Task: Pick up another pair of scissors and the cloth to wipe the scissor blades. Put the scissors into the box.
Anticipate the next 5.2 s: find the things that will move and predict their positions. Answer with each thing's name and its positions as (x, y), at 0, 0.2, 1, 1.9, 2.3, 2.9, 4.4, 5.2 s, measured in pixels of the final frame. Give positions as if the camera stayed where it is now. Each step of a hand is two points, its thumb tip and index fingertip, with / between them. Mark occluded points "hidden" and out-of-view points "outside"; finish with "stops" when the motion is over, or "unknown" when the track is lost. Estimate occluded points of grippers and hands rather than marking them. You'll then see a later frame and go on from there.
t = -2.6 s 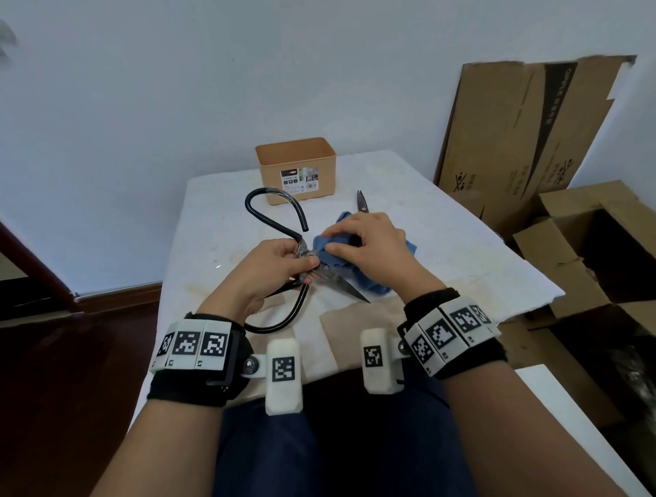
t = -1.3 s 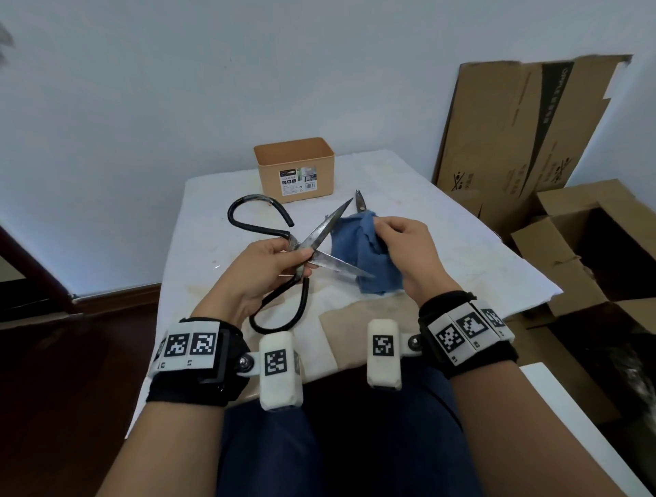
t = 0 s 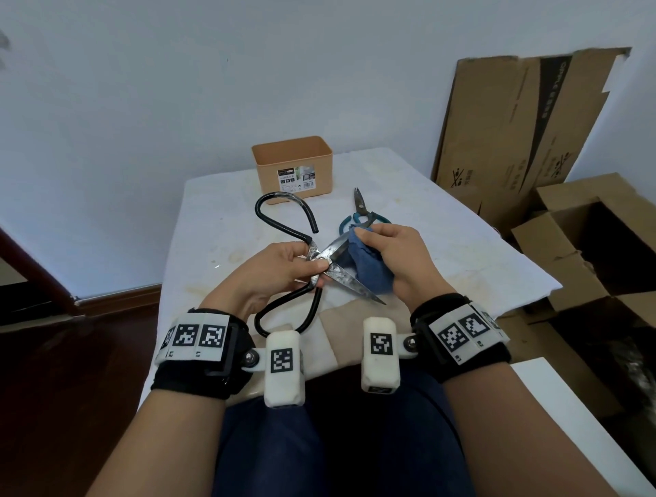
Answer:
black-handled scissors: (319, 260) (320, 261) (270, 210) (287, 186) (315, 185) (327, 177) (314, 143) (304, 135)
blue cloth: (369, 262) (374, 261) (357, 243) (362, 240) stops
left hand: (328, 265)/(325, 266) (330, 265)/(328, 266) (272, 206)/(278, 207) (279, 189)/(291, 185) (251, 190)/(256, 180) (283, 220)/(287, 220) (301, 164)/(303, 173) (253, 160)/(257, 162)
right hand: (355, 229)/(354, 240) (362, 225)/(362, 233) (356, 206)/(356, 201) (316, 195)/(307, 205) (350, 179)/(345, 194) (369, 171)/(355, 189) (319, 184)/(321, 187) (324, 130)/(325, 130)

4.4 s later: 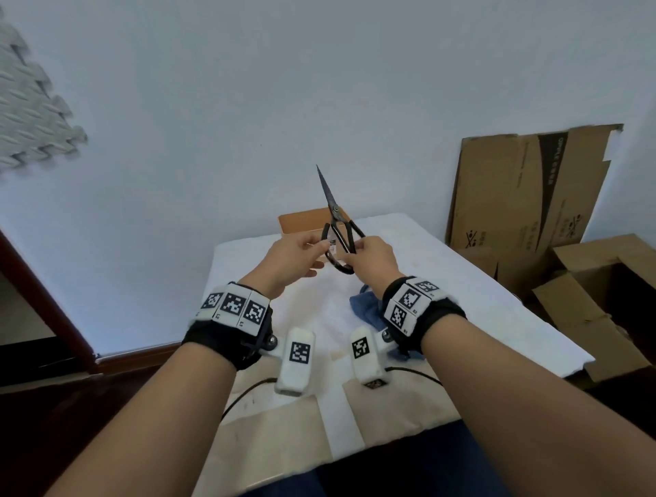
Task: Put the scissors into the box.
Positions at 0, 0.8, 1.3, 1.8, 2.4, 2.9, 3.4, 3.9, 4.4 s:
black-handled scissors: (337, 218) (326, 206) (314, 216) (318, 222) (329, 214) (340, 217) stops
blue cloth: (371, 312) (371, 312) (371, 312) (371, 312) (371, 312) (371, 312) (397, 324) (417, 290) (454, 297)
left hand: (327, 239)/(328, 245) (280, 230)/(283, 231) (282, 233)/(279, 240) (282, 233)/(282, 236) (281, 232)/(291, 223) (298, 262)/(302, 256) (331, 294)/(336, 286) (352, 298)/(358, 289) (362, 298)/(361, 300)
right hand: (342, 254)/(344, 257) (345, 204)/(346, 203) (334, 205)/(331, 207) (333, 210)/(333, 215) (353, 201)/(346, 201) (375, 261)/(383, 269) (382, 310)/(409, 311) (442, 240)/(444, 243) (476, 246)/(468, 246)

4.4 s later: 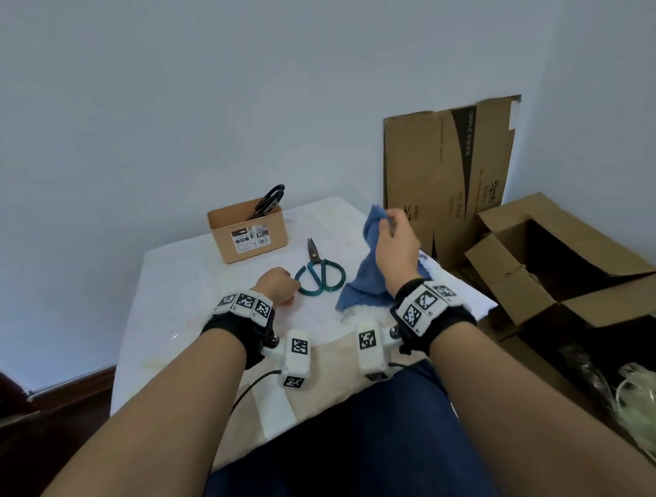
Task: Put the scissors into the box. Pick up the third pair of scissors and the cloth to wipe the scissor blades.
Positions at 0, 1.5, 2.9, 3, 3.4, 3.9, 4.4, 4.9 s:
blue cloth: (369, 268) (355, 291) (355, 291) (355, 291) (355, 291) (349, 293) (347, 291) (356, 291)
teal-handled scissors: (317, 262) (281, 266) (276, 302) (270, 299) (244, 294) (251, 295) (274, 294) (297, 293)
left hand: (294, 283)/(295, 285) (252, 299)/(263, 305) (272, 304)/(273, 302) (267, 303)/(265, 303) (243, 299)/(238, 296) (251, 299)/(243, 299) (273, 299)/(267, 298) (281, 306)/(293, 307)
right hand: (386, 219)/(380, 219) (298, 281)/(300, 300) (307, 288)/(305, 312) (305, 286)/(296, 310) (327, 282)/(338, 254) (302, 293)/(300, 291) (297, 295)/(292, 289) (315, 293)/(310, 289)

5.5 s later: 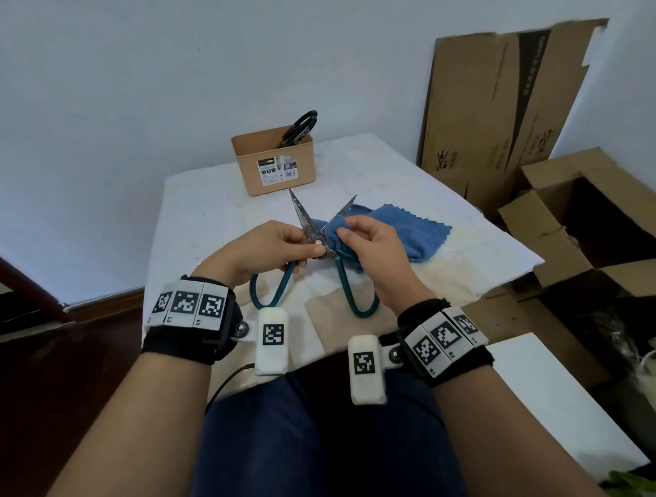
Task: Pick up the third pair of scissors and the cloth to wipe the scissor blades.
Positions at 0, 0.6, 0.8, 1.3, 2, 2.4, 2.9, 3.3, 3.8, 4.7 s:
blue cloth: (398, 231) (396, 230) (397, 231) (391, 231) (398, 235) (385, 236) (394, 235) (392, 235) (394, 236) (394, 230)
teal-handled scissors: (323, 244) (314, 246) (312, 246) (304, 238) (301, 245) (303, 246) (314, 247) (317, 245) (320, 244) (316, 249)
left hand: (325, 248)/(317, 260) (318, 255)/(308, 269) (315, 252)/(306, 268) (308, 242)/(307, 257) (306, 240)/(304, 259) (310, 242)/(305, 263) (318, 246)/(314, 269) (322, 245)/(319, 264) (326, 244)/(319, 265) (320, 247)/(314, 269)
right hand: (341, 230)/(335, 228) (330, 230)/(332, 232) (339, 220)/(340, 223) (328, 224)/(328, 220) (342, 219)/(338, 220) (341, 207)/(333, 201) (318, 231)/(330, 229) (315, 229)/(327, 237) (328, 220)/(344, 242) (333, 227)/(328, 224)

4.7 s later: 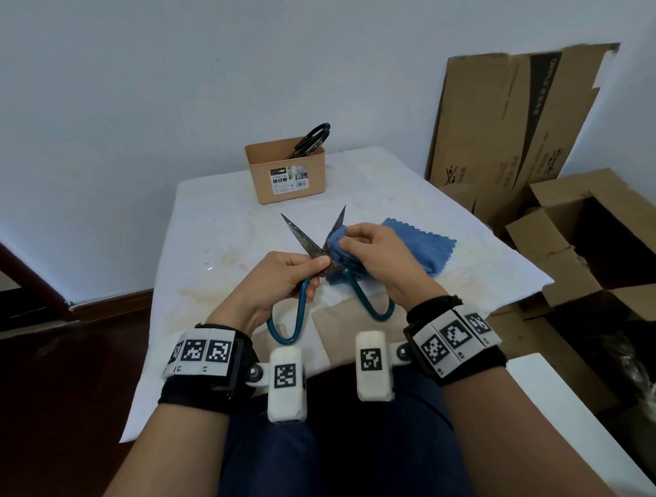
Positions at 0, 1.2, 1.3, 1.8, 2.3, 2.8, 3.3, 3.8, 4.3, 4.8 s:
blue cloth: (405, 245) (402, 247) (402, 247) (402, 246) (373, 248) (392, 246) (396, 248) (401, 247) (403, 247) (387, 249)
right hand: (343, 239)/(338, 235) (334, 234)/(338, 237) (333, 233)/(336, 238) (340, 234)/(334, 238) (377, 225)/(365, 238) (348, 238)/(339, 252) (344, 230)/(342, 236) (326, 244)/(335, 243) (336, 237)/(339, 244) (354, 228)/(347, 239)

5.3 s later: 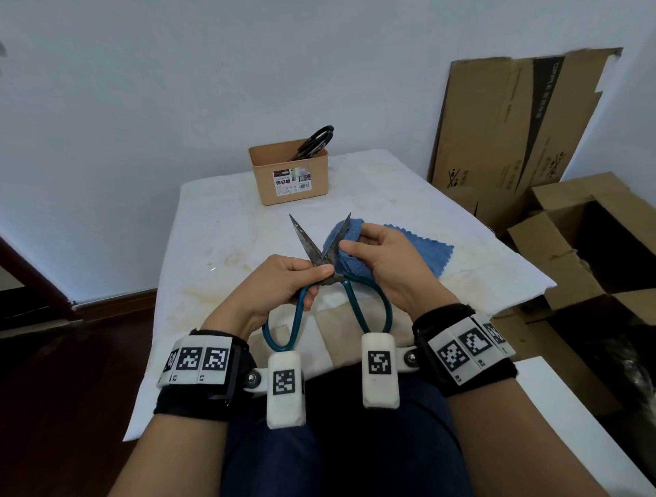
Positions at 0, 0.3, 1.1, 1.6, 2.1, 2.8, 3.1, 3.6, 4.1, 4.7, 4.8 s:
blue cloth: (390, 249) (386, 250) (378, 253) (372, 244) (373, 247) (374, 254) (376, 257) (372, 253) (372, 258) (374, 252) (373, 251)
right hand: (342, 245)/(339, 236) (342, 243)/(347, 233) (365, 230)/(357, 240) (364, 231)/(352, 225) (345, 235)/(348, 226) (362, 220)/(359, 239) (376, 222)/(365, 243) (351, 238)/(344, 235) (357, 233)/(352, 235) (373, 224)/(362, 224) (359, 235)/(354, 221)

